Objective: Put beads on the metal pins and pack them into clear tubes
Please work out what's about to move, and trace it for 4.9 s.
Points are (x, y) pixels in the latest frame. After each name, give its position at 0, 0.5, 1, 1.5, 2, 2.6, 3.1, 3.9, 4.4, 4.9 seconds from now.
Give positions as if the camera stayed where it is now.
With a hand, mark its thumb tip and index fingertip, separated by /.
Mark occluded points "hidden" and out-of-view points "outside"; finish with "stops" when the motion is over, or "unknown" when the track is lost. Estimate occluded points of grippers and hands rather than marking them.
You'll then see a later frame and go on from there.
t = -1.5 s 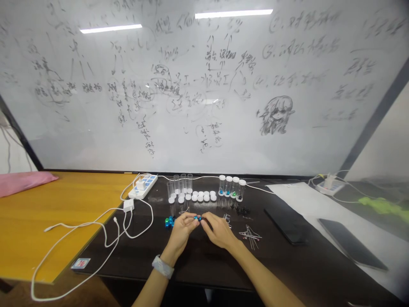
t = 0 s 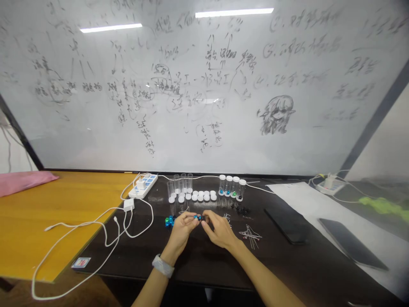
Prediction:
blue bead on a metal pin: (198, 218) (198, 218) (198, 218) (199, 218) (199, 218) (199, 221) (204, 226) (205, 218) (207, 209) (201, 214)
clear plastic tube: (171, 189) (171, 189) (171, 189) (171, 189) (171, 189) (171, 189) (171, 189) (172, 189) (197, 217) (195, 216)
left hand: (199, 220)/(196, 216) (200, 220)/(196, 216) (200, 220)/(196, 216) (200, 221)/(197, 216) (200, 221)/(198, 216) (201, 220)/(202, 215) (199, 221)/(199, 218) (176, 192)/(172, 190) (199, 223)/(198, 214) (198, 222)/(197, 213)
right hand: (204, 222)/(203, 220) (203, 222)/(202, 222) (203, 222)/(203, 223) (204, 221)/(203, 223) (203, 221)/(202, 223) (205, 213)/(202, 214) (205, 218)/(203, 219) (207, 210)/(208, 211) (215, 203)/(214, 205) (213, 208)/(209, 204)

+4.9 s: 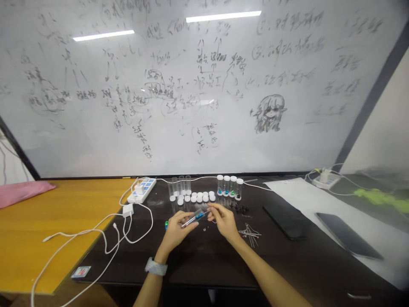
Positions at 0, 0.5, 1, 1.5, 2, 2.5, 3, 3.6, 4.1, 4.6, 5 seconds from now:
blue bead on a metal pin: (200, 216) (195, 220) (190, 219) (186, 227) (187, 229) stops
white tube cap: (212, 198) (212, 198) (212, 198) (212, 198) (212, 198) (212, 198) (212, 198) (212, 198) (212, 199) (207, 209) (206, 210)
short metal pin: (212, 220) (212, 220) (212, 220) (212, 220) (212, 220) (211, 220) (212, 205) (202, 207) hidden hidden hidden
right hand: (211, 209)/(207, 205) (207, 213)/(205, 215) (207, 213)/(203, 208) (208, 215)/(199, 222) (217, 201)/(214, 201) (216, 224)/(216, 222) (220, 212)/(214, 214) (205, 208)/(202, 205) (212, 203)/(212, 203) (208, 214)/(207, 204) (209, 213)/(204, 207)

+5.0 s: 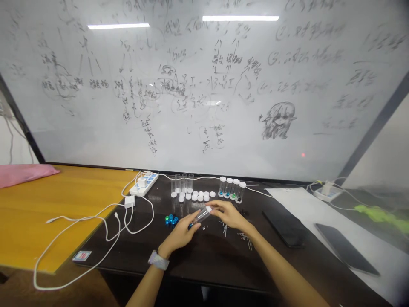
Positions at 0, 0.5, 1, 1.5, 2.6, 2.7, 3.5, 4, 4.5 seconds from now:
blue bead on a metal pin: (190, 226) (197, 221) (203, 216) (209, 211) (221, 198) stops
clear plastic tube: (199, 217) (200, 215) (199, 214) (213, 203) (222, 192) stops
white tube cap: (208, 209) (207, 205) (205, 204) (219, 191) (224, 184) stops
blue bead: hidden hidden hidden hidden hidden hidden (172, 217) (193, 216) (195, 218)
long metal pin: hidden hidden hidden hidden hidden hidden hidden (242, 234) (233, 204)
left hand: (199, 225)/(202, 210) (201, 217)/(203, 213) (202, 215)/(204, 215) (197, 214)/(195, 204) (176, 222)/(175, 214) (175, 225)/(176, 217) (178, 219)/(177, 217) (194, 217)/(195, 212) (197, 220)/(197, 214)
right hand: (210, 212)/(206, 205) (208, 207)/(204, 204) (207, 205)/(203, 200) (217, 196)/(217, 190) (208, 215)/(206, 216) (209, 216)/(206, 217) (242, 216)/(240, 217) (242, 233)/(242, 236) (233, 208)/(231, 207)

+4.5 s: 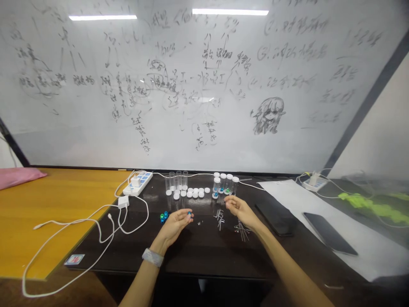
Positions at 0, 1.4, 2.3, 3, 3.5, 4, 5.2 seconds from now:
long metal pin: (226, 200) (195, 211) (191, 208) (191, 208) (191, 208) hidden hidden
left hand: (192, 217)/(192, 211) (198, 222)/(197, 217) (194, 220)/(194, 213) stops
right hand: (226, 203)/(224, 202) (195, 204)/(194, 206) (205, 220)/(203, 222) (197, 213)/(197, 216) (195, 214)/(194, 217) stops

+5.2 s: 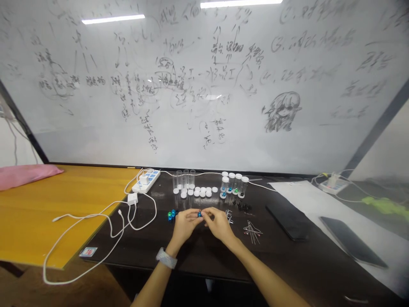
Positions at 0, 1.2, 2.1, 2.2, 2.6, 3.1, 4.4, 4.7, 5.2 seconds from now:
right hand: (203, 212)/(201, 215) (204, 214)/(201, 217) (204, 213)/(204, 217) (204, 214)/(204, 218) (206, 219)/(205, 221) (224, 204)/(222, 205) (211, 207)/(209, 210) (208, 207)/(206, 205) (206, 209)/(204, 208)

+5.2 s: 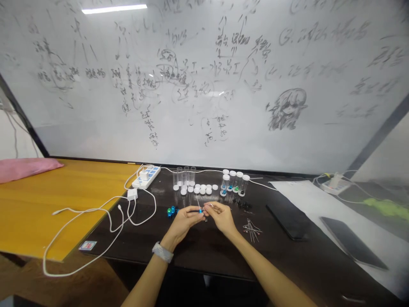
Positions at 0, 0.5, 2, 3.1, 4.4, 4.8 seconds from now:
right hand: (206, 207)/(204, 205) (204, 208)/(203, 207) (207, 209)/(205, 209) (204, 211)/(205, 212) (200, 213)/(204, 213) (205, 213)/(201, 212)

